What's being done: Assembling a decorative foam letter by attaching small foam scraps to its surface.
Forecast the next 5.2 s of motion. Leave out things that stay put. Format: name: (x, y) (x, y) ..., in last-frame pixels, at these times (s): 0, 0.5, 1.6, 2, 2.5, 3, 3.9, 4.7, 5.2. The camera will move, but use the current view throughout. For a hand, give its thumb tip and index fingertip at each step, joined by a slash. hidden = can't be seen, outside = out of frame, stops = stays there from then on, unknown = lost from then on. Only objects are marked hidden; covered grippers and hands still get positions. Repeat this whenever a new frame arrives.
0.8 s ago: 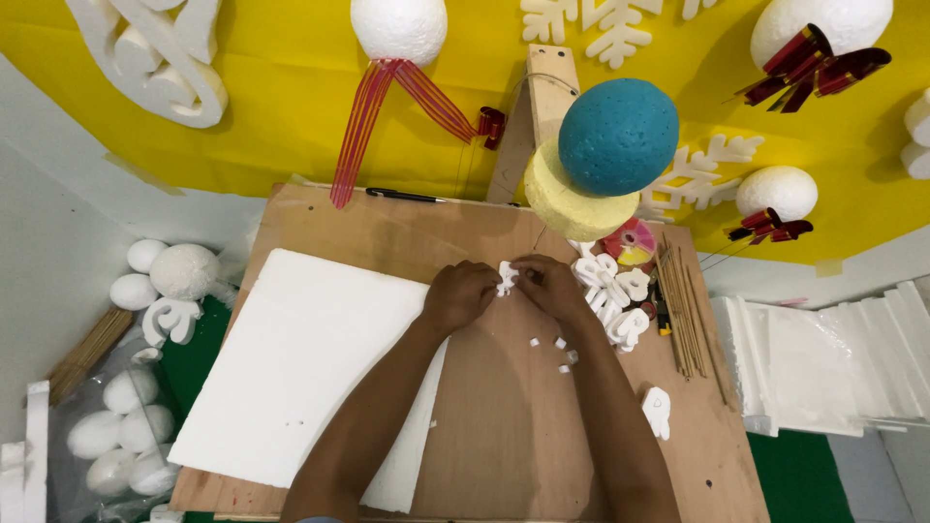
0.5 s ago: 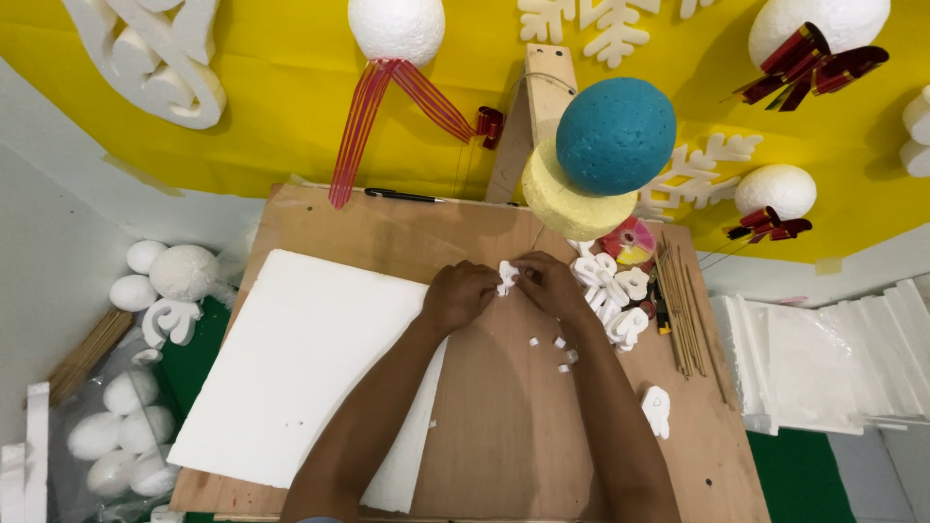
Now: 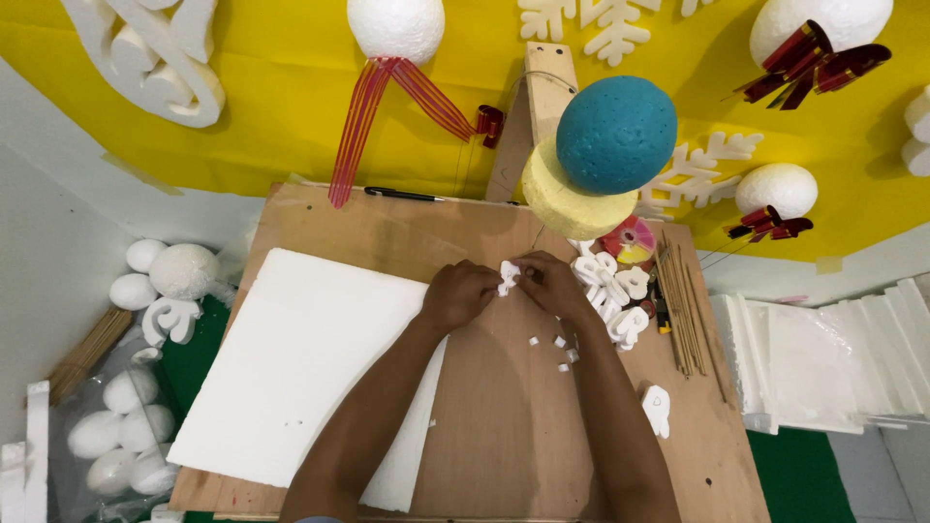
right hand: (514, 280)/(511, 261) (516, 280)/(511, 261) (513, 286)/(511, 266) (513, 288)/(512, 268) (513, 289)/(514, 271) (512, 291)/(511, 271) (516, 296)/(514, 276) (516, 306)/(516, 281) (519, 308)/(516, 280)

